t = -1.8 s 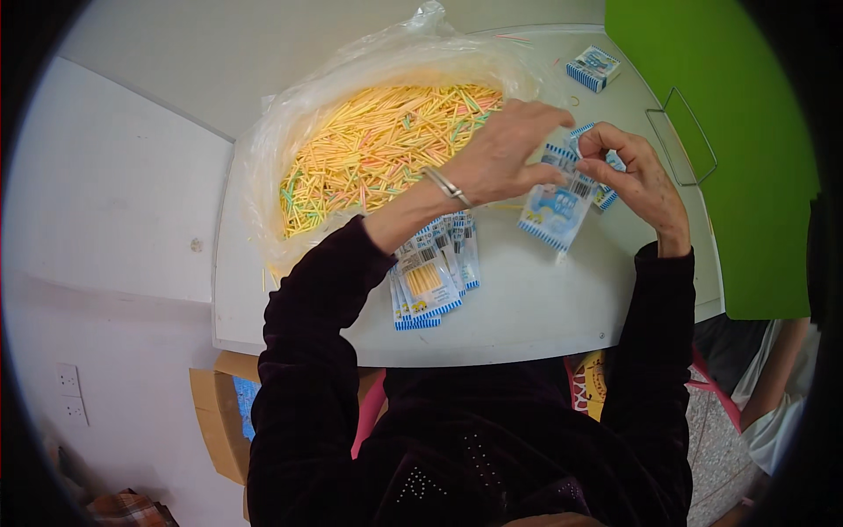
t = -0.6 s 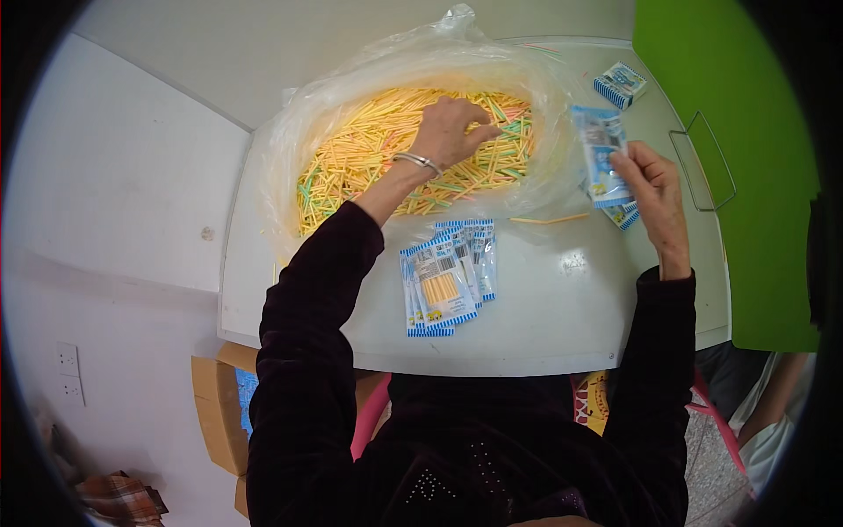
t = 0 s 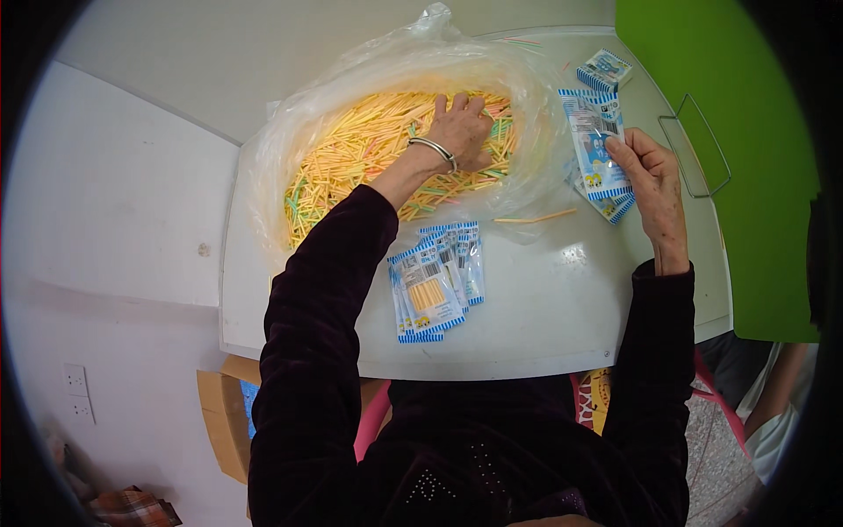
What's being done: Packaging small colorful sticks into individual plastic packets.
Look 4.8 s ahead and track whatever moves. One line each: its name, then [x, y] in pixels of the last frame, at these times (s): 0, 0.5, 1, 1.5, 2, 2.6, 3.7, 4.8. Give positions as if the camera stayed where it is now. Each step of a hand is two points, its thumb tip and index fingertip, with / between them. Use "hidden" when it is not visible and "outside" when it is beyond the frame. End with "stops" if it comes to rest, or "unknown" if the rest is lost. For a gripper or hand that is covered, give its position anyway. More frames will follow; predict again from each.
blue-striped plastic packet: [597, 144] [583, 146] [514, 98] [497, 99] [492, 161] [505, 185] [482, 186] [511, 166]
bunch of yellow and green sticks: hidden [453, 111] [425, 98] [442, 102] [401, 86] [458, 111] [479, 200] [513, 177]
left hand: [479, 156]/[476, 136] [477, 136]/[472, 128] [429, 83]/[443, 91] [459, 99]/[464, 100] [393, 63]/[420, 70] [459, 101]/[497, 112] [486, 172]/[482, 125] [518, 158]/[509, 113]
right hand: [610, 143]/[607, 157] [600, 144]/[601, 164] [513, 105]/[498, 105] [492, 104]/[476, 95] [506, 153]/[510, 170] [513, 176]/[516, 192] [498, 189]/[489, 186] [518, 184]/[508, 180]

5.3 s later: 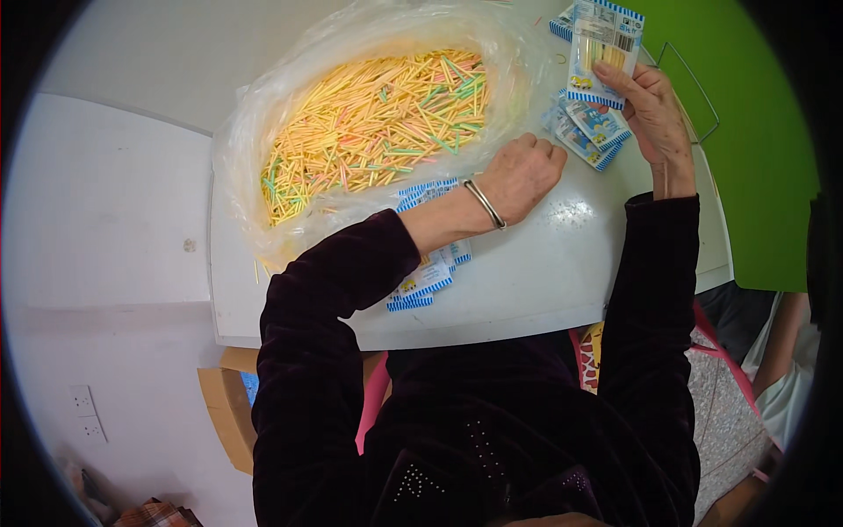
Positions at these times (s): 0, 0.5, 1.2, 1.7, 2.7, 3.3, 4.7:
blue-striped plastic packet: [603, 54] [550, 82] [492, 147] [412, 247] [448, 247] hidden hidden
stack of filled packets: [429, 263] [429, 263] [429, 263] [429, 263] [424, 253] [425, 259] [470, 255]
bunch of yellow and green sticks: [602, 61] [552, 89] [494, 152] [413, 249] [450, 259] hidden hidden
single yellow stick: [508, 114] [472, 55] [467, 107] hidden hidden hidden hidden
left hand: [541, 174]/[550, 160] [481, 66]/[484, 34] [465, 99]/[467, 91] [394, 228]/[388, 198] [429, 279]/[386, 238] [450, 296]/[373, 221] [476, 295]/[452, 243]
right hand: [601, 68]/[588, 65] [555, 93]/[544, 97] [496, 160]/[488, 164] [460, 233]/[473, 227] [426, 248]/[433, 209] [429, 305]/[426, 200] [469, 278]/[468, 192]

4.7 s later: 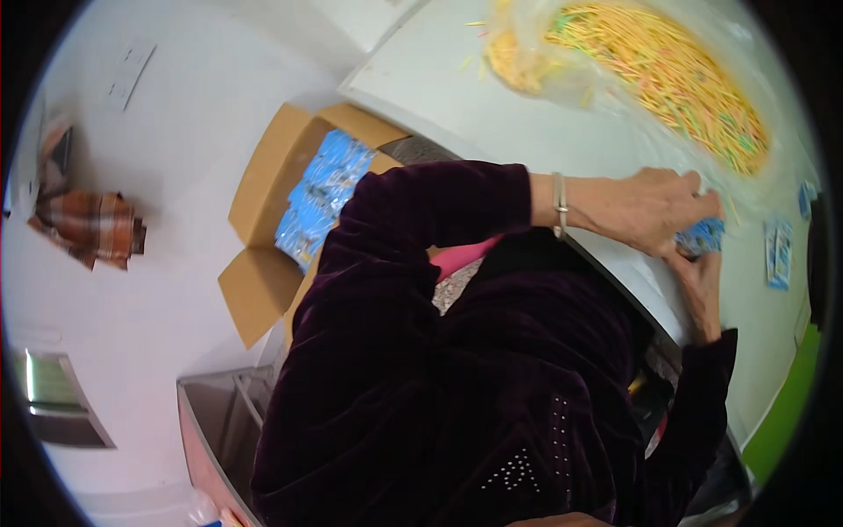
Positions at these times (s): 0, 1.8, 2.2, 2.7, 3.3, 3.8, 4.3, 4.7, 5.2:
blue-striped plastic packet: hidden hidden [777, 246] [774, 242] [791, 218] [742, 199] [730, 207] [717, 201] [715, 196]
left hand: [682, 263]/[703, 213] [297, 231]/[288, 211] [519, 87]/[534, 56] [698, 207]/[720, 193] [765, 190]/[768, 168] [736, 178]/[735, 175] [724, 177]/[725, 174] [701, 108]/[701, 104] [609, 41]/[622, 34]
right hand: [661, 247]/[702, 194] [711, 236]/[741, 196] [795, 233]/[803, 243] [775, 248]/[780, 251] [794, 240]/[803, 235] [733, 208]/[731, 206] [727, 214]/[721, 218] [721, 219]/[713, 225] [721, 214]/[710, 214]

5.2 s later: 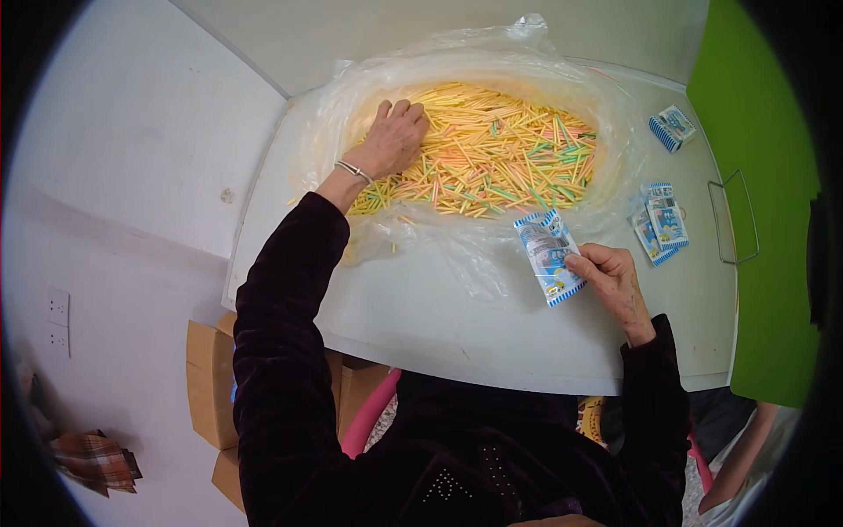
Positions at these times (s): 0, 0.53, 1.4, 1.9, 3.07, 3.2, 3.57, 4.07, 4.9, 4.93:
blue-striped plastic packet: [551, 257] [561, 201] [528, 125] [538, 117] [551, 216] [554, 217] [551, 219] [560, 222] [559, 214] [554, 208]
bunch of yellow sticks: hidden [419, 96] [480, 126] [478, 122] [523, 126] [529, 136] [521, 147] [534, 173] [548, 219] [543, 213]
left hand: [408, 146]/[418, 129] [423, 109]/[423, 110] [504, 121]/[492, 112] [487, 114]/[486, 107] [524, 102]/[554, 125] [533, 117]/[559, 136] [528, 139]/[550, 143] [546, 163]/[556, 161] [547, 188]/[555, 156] [537, 181]/[546, 148]
right hand: [570, 261]/[562, 264] [572, 212]/[562, 221] [528, 132]/[516, 124] [549, 126]/[539, 120] [565, 215]/[554, 222] [566, 216]/[554, 220] [567, 221]/[553, 223] [566, 223]/[551, 214] [573, 213]/[565, 202] [581, 209]/[575, 197]

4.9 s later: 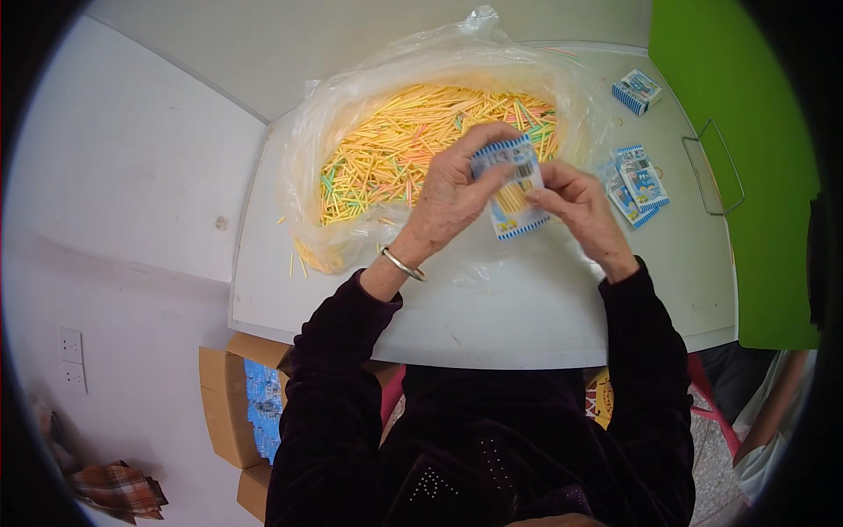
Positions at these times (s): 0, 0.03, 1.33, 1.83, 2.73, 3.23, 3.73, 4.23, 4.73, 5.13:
blue-striped plastic packet: [510, 187] [501, 181] [387, 200] stops
blue-striped plastic packet: [640, 177] [640, 177] [525, 195] [527, 209] [532, 199] [519, 197] [527, 203] [528, 208] [530, 206] [525, 192]
bunch of yellow sticks: [512, 198] [505, 192] [392, 206] stops
bunch of yellow sticks: hidden hidden hidden hidden hidden [447, 114] [485, 126] [486, 132] [500, 161] [527, 198]
left hand: [506, 168]/[510, 136] [496, 162]/[499, 130] [521, 186]/[516, 177] [476, 162]/[474, 149] [392, 133]/[394, 123] [453, 94]/[469, 107] [494, 107]/[522, 125] [494, 120]/[518, 134] [511, 154]/[524, 147] [512, 165]/[514, 144]
right hand: [539, 189]/[531, 179] [547, 184]/[540, 174] [539, 197]/[538, 186] [541, 203]/[538, 212] [547, 193]/[544, 207] [531, 189]/[528, 202] [536, 198]/[535, 210] [536, 203]/[533, 213] [539, 201]/[530, 204] [544, 187]/[531, 179]

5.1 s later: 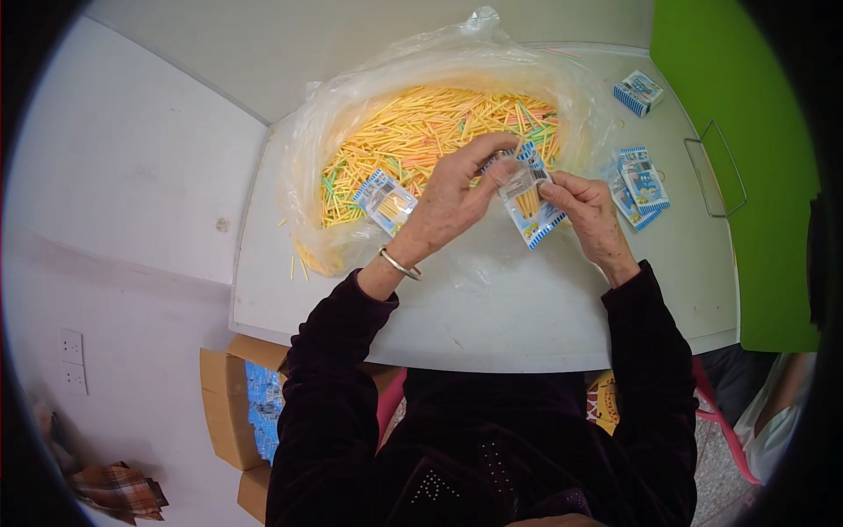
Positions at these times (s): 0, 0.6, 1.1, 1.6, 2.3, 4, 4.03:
blue-striped plastic packet: [526, 195] [523, 190] [519, 190] [508, 205] [553, 173] [520, 191] [508, 184]
bunch of yellow sticks: [527, 200] [522, 198] [523, 198] [512, 214] [556, 182] [524, 199] [510, 192]
left hand: [512, 167]/[514, 146] [507, 138]/[519, 138] [520, 170]/[509, 150] [504, 179]/[497, 152] [467, 161]/[469, 151] [507, 162]/[505, 164] [496, 156]/[495, 159]
right hand: [544, 190]/[531, 181] [540, 190]/[529, 178] [542, 189]/[530, 174] [518, 220]/[506, 211] [561, 184]/[549, 181] [559, 190]/[550, 181] [568, 183]/[560, 171]

